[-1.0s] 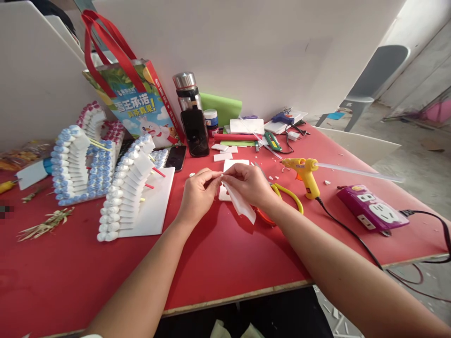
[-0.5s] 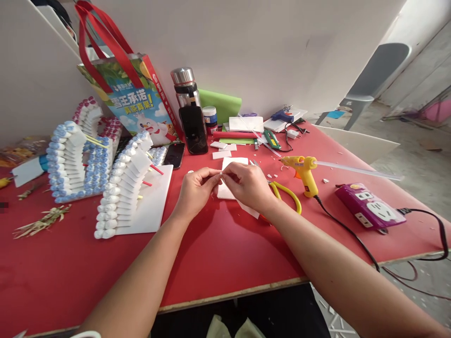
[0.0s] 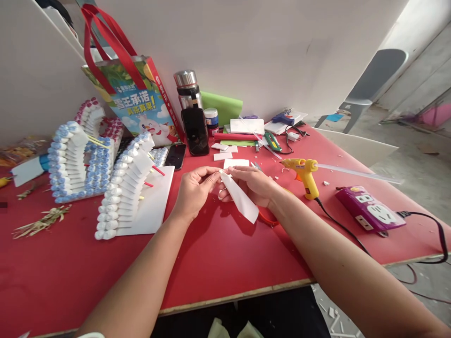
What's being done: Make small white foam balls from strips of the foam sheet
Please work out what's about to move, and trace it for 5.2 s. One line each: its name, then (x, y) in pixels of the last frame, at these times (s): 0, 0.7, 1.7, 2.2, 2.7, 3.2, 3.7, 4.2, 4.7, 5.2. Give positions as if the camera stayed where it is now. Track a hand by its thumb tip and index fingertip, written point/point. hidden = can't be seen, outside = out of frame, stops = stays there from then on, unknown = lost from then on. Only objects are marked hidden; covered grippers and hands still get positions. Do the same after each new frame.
white foam strip: (239, 197) (239, 197) (240, 194) (241, 197) (241, 200) (248, 202) (250, 203) (241, 190) (238, 200) (241, 196)
right hand: (227, 170)/(224, 175) (221, 174)/(225, 179) (222, 177)/(224, 179) (224, 177)/(226, 179) (221, 176)/(225, 180) (223, 175)/(224, 180) (223, 178)/(226, 181) (229, 165)/(227, 178) (225, 180)/(223, 183) (221, 176)/(228, 181)

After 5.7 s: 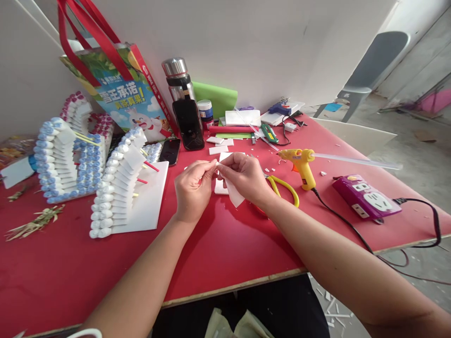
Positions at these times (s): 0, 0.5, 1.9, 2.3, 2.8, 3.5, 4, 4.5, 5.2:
white foam strip: (233, 191) (238, 187) (233, 182) (233, 186) (233, 186) (219, 173) (221, 173) (230, 176) (224, 167)
right hand: (217, 166)/(222, 170) (218, 168)/(223, 171) (218, 166)/(217, 173) (219, 167)/(224, 172) (220, 168)/(223, 175) (221, 173)/(226, 178) (223, 173)/(225, 178) (229, 152)/(223, 166) (216, 169)/(220, 171)

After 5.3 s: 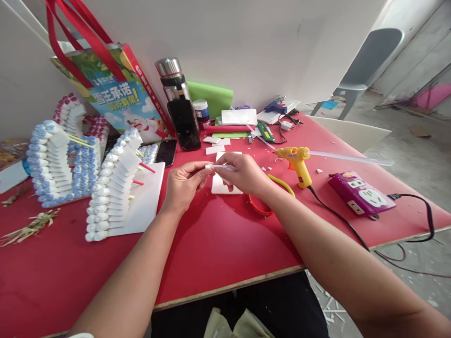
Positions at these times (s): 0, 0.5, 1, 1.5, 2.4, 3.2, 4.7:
right hand: (213, 168)/(218, 173) (217, 174)/(217, 178) (218, 171)/(219, 177) (218, 166)/(222, 174) (214, 168)/(219, 176) (218, 173)/(218, 181) (218, 160)/(212, 172)

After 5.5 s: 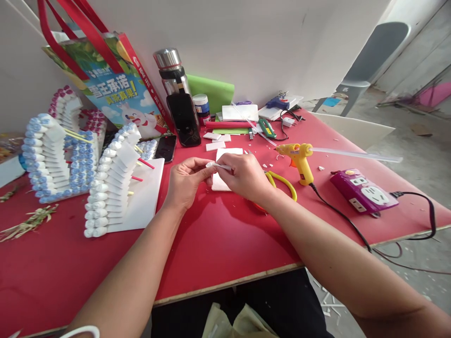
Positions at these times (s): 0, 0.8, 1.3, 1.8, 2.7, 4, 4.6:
right hand: (219, 167)/(223, 175) (223, 172)/(220, 178) (226, 145)/(222, 167) (218, 157)/(216, 170) (216, 170)/(215, 176) (218, 158)/(214, 170) (214, 168)/(220, 176)

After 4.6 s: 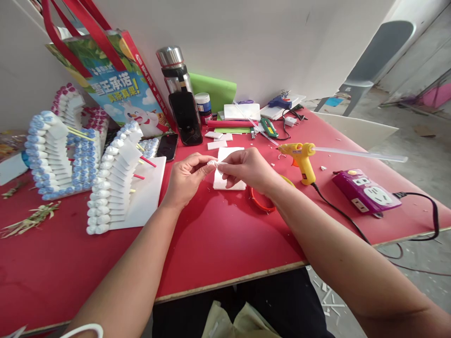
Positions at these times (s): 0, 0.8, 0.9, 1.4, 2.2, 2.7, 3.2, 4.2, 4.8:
right hand: (216, 167)/(222, 174) (217, 168)/(220, 169) (215, 169)/(218, 167) (219, 164)/(224, 166) (221, 166)/(224, 172) (221, 168)/(222, 173) (220, 150)/(214, 162) (216, 167)/(215, 163) (214, 164)/(214, 172)

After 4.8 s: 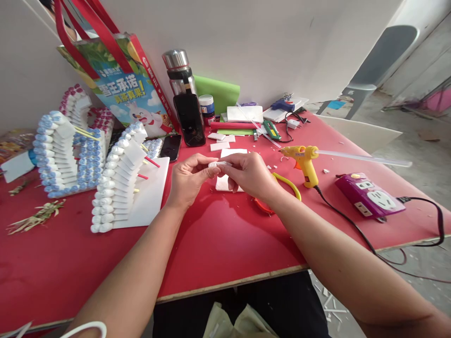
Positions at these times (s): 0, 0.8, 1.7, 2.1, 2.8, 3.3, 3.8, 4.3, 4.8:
right hand: (218, 165)/(218, 173) (223, 170)/(223, 173) (222, 165)/(225, 173) (222, 168)/(224, 173) (224, 154)/(226, 162) (217, 164)/(224, 166) (225, 165)/(226, 170) stops

